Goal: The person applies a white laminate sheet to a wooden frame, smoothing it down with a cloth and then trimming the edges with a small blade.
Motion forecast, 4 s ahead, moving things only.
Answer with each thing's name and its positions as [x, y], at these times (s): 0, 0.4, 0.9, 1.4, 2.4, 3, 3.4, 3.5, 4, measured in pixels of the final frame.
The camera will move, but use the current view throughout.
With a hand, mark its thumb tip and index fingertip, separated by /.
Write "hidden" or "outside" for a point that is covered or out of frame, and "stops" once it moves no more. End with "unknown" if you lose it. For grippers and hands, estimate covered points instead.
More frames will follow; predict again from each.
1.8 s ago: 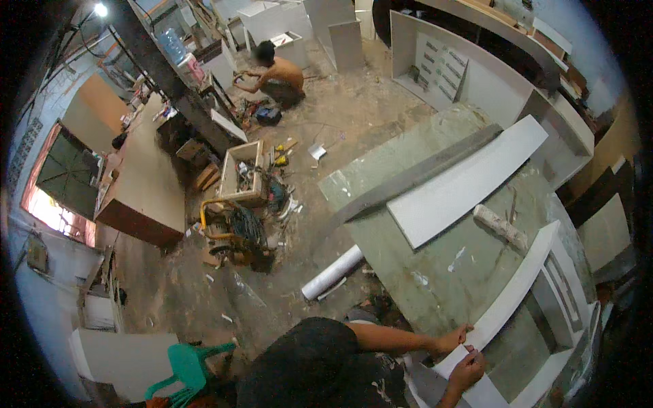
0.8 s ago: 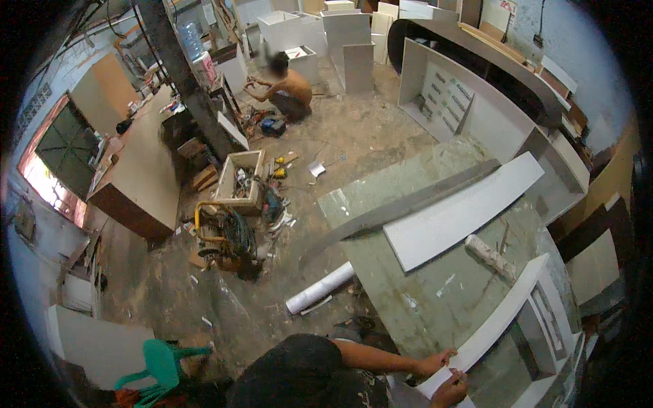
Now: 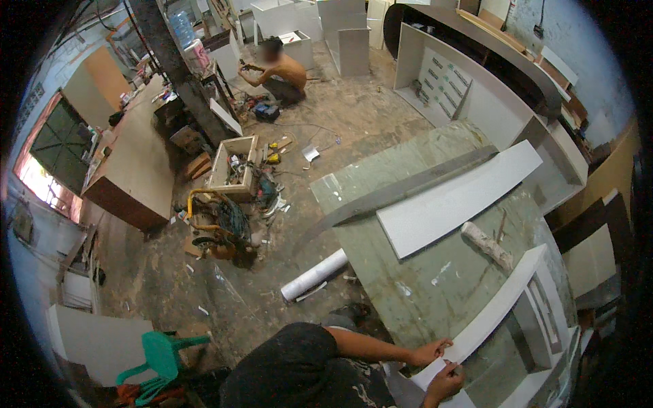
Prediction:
left hand: [446, 360]/[455, 343] [445, 360]/[456, 345] [445, 361]/[454, 345] [446, 361]/[454, 345] [446, 362]/[454, 346] [447, 363]/[455, 344] [442, 355]/[449, 339] [440, 351]/[446, 338] [393, 339]/[398, 329]

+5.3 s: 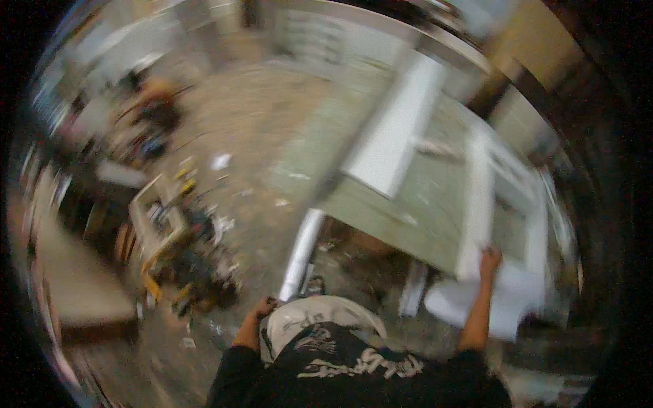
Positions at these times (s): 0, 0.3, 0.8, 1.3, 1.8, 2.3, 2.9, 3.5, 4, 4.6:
white laminate sheet: [492, 301] [492, 301] [492, 301] [492, 301] [492, 301] [492, 301] [492, 301] [480, 293] [478, 294] [475, 298]
left hand: [278, 304]/[274, 301] [331, 299]/[336, 289] [468, 234]/[459, 216] [467, 237]/[463, 222] [443, 224]/[450, 219] [460, 271]/[473, 254] [470, 263]/[473, 242] [464, 262]/[471, 236] [466, 265]/[470, 235] [466, 272]/[469, 243]
right hand: [482, 243]/[483, 245] [481, 234]/[482, 240] [480, 238]/[479, 243] [478, 241]/[476, 237] [456, 224]/[457, 222] [467, 241]/[465, 239] [486, 238]/[485, 244] [489, 235]/[488, 241] [487, 240]/[486, 248] [485, 244]/[486, 246]

